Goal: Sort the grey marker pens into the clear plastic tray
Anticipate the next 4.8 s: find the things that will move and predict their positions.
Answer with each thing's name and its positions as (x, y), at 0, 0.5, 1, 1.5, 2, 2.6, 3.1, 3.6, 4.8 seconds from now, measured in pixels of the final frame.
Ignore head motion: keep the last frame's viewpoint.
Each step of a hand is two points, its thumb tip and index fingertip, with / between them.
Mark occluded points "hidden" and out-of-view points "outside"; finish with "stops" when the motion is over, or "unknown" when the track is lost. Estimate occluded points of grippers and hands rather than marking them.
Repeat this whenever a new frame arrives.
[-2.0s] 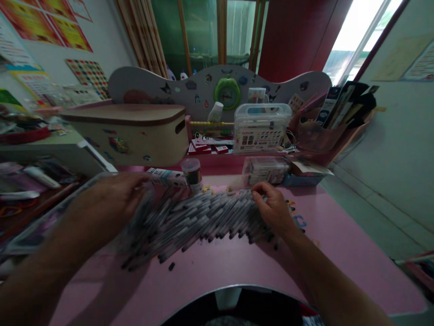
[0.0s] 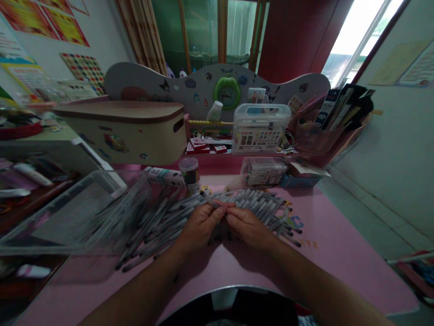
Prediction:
grey marker pen: (221, 209) (211, 215) (207, 236) (206, 209) (206, 208) (206, 208) (206, 207) (205, 208) (214, 209)
left hand: (226, 207)/(233, 208) (219, 205)/(220, 203) (223, 219)/(226, 216) (219, 205)/(220, 205) (217, 205)/(218, 205) (218, 206)/(218, 206) (215, 204)/(216, 204) (216, 207)/(216, 207) (218, 206)/(218, 205)
right hand: (224, 217)/(211, 216) (233, 203)/(234, 211) (235, 203)/(242, 220) (233, 204)/(239, 214) (232, 208)/(235, 210) (234, 203)/(235, 215) (231, 205)/(235, 216) (232, 215)/(234, 214) (226, 214)/(230, 219)

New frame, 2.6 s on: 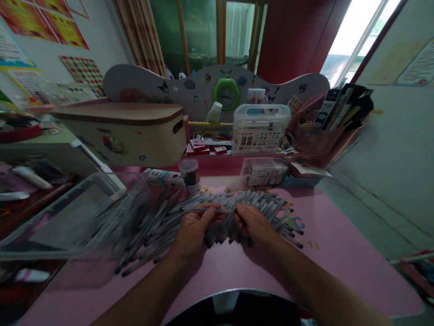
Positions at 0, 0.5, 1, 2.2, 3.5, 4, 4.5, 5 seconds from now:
grey marker pen: (207, 210) (207, 209) (205, 210) (215, 211) (172, 196) hidden hidden hidden
left hand: (218, 208)/(218, 207) (215, 206)/(216, 206) (216, 208)/(217, 209) (219, 208)/(218, 207) (176, 196)/(183, 197) unknown
right hand: (235, 204)/(236, 216) (232, 206)/(236, 218) (233, 216)/(235, 216) (226, 215)/(231, 221) (236, 215)/(229, 201) (236, 211)/(228, 205) stops

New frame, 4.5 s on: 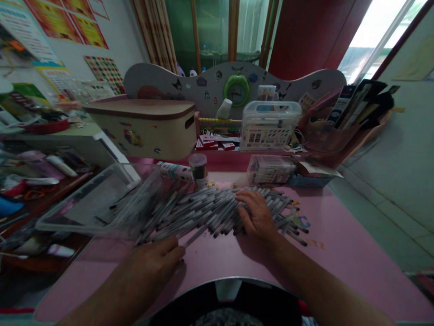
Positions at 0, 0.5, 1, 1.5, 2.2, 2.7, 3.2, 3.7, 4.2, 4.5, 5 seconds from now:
grey marker pen: (194, 237) (194, 237) (194, 237) (205, 226) (227, 196) (222, 200) (221, 200) stops
right hand: (241, 206)/(234, 201) (240, 207)/(234, 201) (240, 208)/(233, 201) (240, 210)/(233, 203) (236, 209)/(228, 211) (232, 211)/(220, 205) (233, 211)/(231, 225) (230, 213)/(218, 208) (231, 214)/(225, 218) (231, 217)/(228, 223) (227, 214)/(218, 217)

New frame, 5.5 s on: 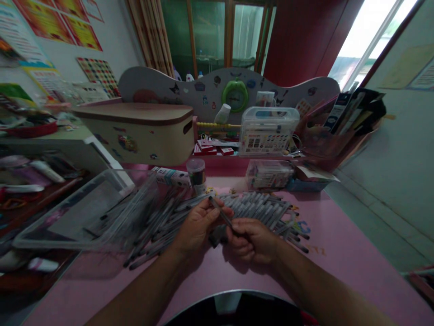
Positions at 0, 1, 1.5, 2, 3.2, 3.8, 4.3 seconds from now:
grey marker pen: (224, 216) (204, 239) (215, 208) (213, 209) (212, 209) (209, 206) (215, 209)
left hand: (222, 208)/(220, 205) (226, 217)/(225, 213) (225, 217)/(224, 205) (220, 206)/(220, 206) (218, 206)/(218, 206) (209, 200)/(211, 205) (221, 208)/(221, 208)
right hand: (232, 227)/(233, 238) (237, 206)/(238, 220) (242, 203)/(248, 218) (241, 205)/(241, 216) (239, 206)/(240, 223) (234, 216)/(237, 222) (233, 216)/(232, 223)

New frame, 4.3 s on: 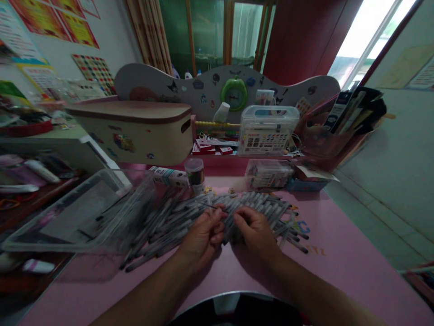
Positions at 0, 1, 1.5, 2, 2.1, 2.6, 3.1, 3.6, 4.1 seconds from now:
grey marker pen: (214, 210) (219, 232) hidden hidden hidden hidden hidden hidden hidden
grey marker pen: hidden hidden hidden hidden hidden hidden (231, 212) (226, 201) (223, 201)
left hand: (220, 209)/(220, 209) (219, 220)/(221, 219) unknown
right hand: (232, 216)/(231, 224) (240, 215)/(231, 200) (243, 214)/(239, 215) (239, 218)/(235, 215) (239, 218)/(234, 216) (236, 220)/(231, 217) (234, 220)/(226, 211) (231, 218)/(222, 209) (231, 214)/(221, 211)

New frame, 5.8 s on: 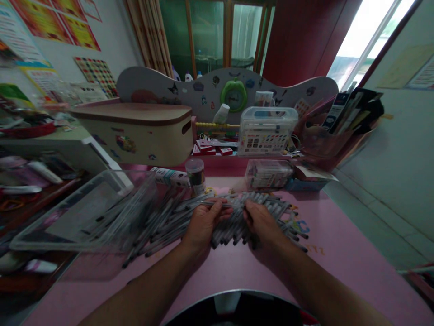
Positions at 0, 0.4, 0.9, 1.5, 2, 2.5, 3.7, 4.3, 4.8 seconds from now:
grey marker pen: (222, 206) (221, 205) (221, 205) (220, 205) (215, 204) (196, 196) (224, 234) hidden hidden
left hand: (224, 201)/(225, 202) (223, 200)/(224, 202) (221, 200)/(224, 202) (222, 200)/(224, 202) (215, 197)/(218, 202) (203, 190)/(203, 190) (228, 211)/(231, 212) unknown
right hand: (244, 200)/(244, 216) (242, 202)/(245, 215) (241, 205)/(244, 214) (243, 202)/(241, 213) (243, 209)/(240, 212) (246, 201)/(251, 209) (249, 209)/(240, 199) (249, 208)/(242, 204) (247, 209)/(240, 206)

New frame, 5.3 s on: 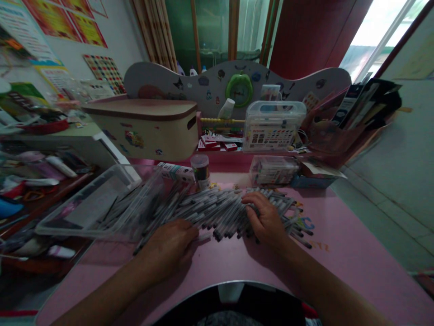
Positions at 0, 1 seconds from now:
grey marker pen: (198, 244) (235, 208)
left hand: (191, 240)/(194, 245) (236, 205)/(239, 207)
right hand: (248, 207)/(240, 206) (234, 216)/(221, 206)

